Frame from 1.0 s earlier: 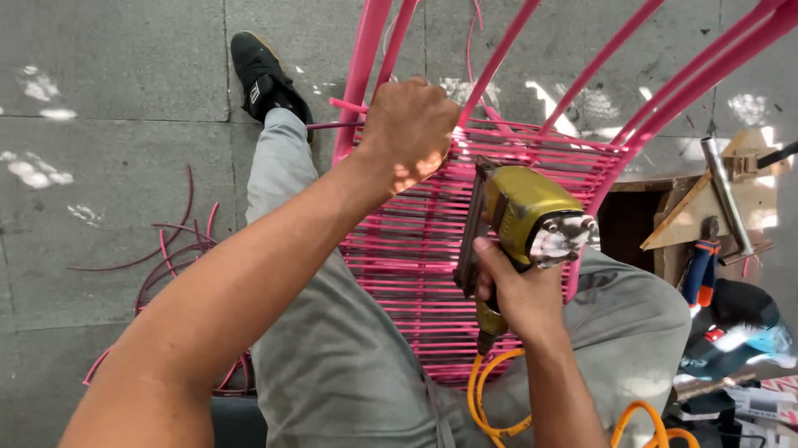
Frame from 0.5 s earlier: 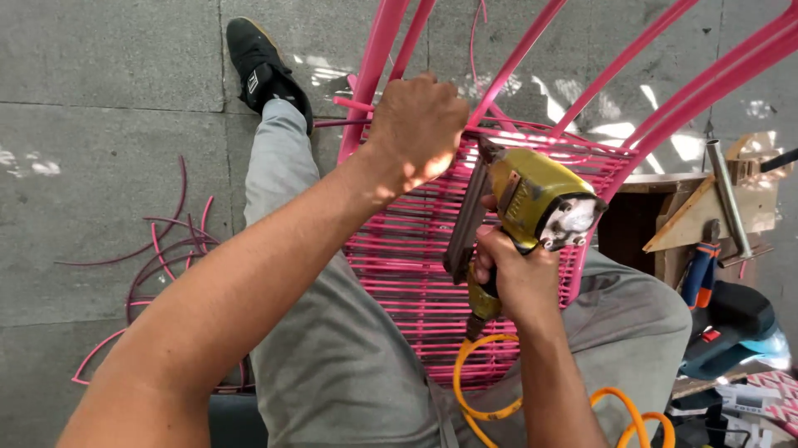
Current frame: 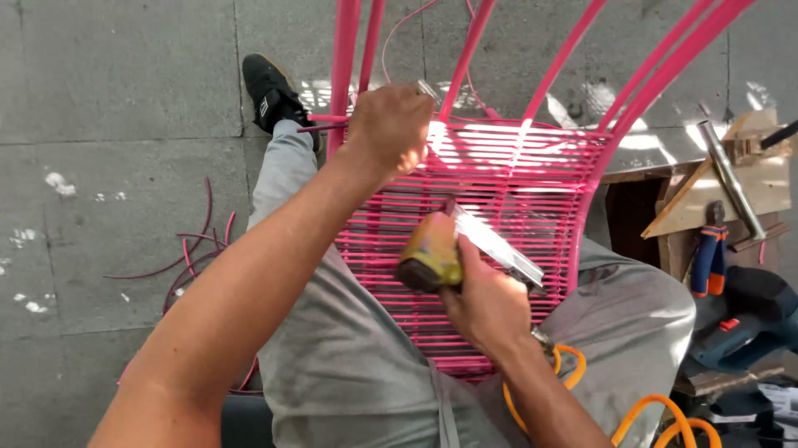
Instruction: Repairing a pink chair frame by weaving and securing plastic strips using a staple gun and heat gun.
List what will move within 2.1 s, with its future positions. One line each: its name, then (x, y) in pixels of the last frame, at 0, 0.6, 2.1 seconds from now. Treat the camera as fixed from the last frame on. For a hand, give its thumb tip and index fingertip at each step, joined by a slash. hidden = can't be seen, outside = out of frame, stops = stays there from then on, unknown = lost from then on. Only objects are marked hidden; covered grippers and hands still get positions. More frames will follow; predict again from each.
yellow pneumatic staple gun with orange hose: (459, 259) (462, 308) (462, 308)
thin pink plastic strip: (339, 126) (417, 148) (513, 262)
left hand: (414, 127)/(415, 119) (397, 142)/(407, 124) (503, 283)/(506, 265)
right hand: (445, 290)/(459, 238) (435, 167)/(422, 173) (535, 276)/(513, 270)

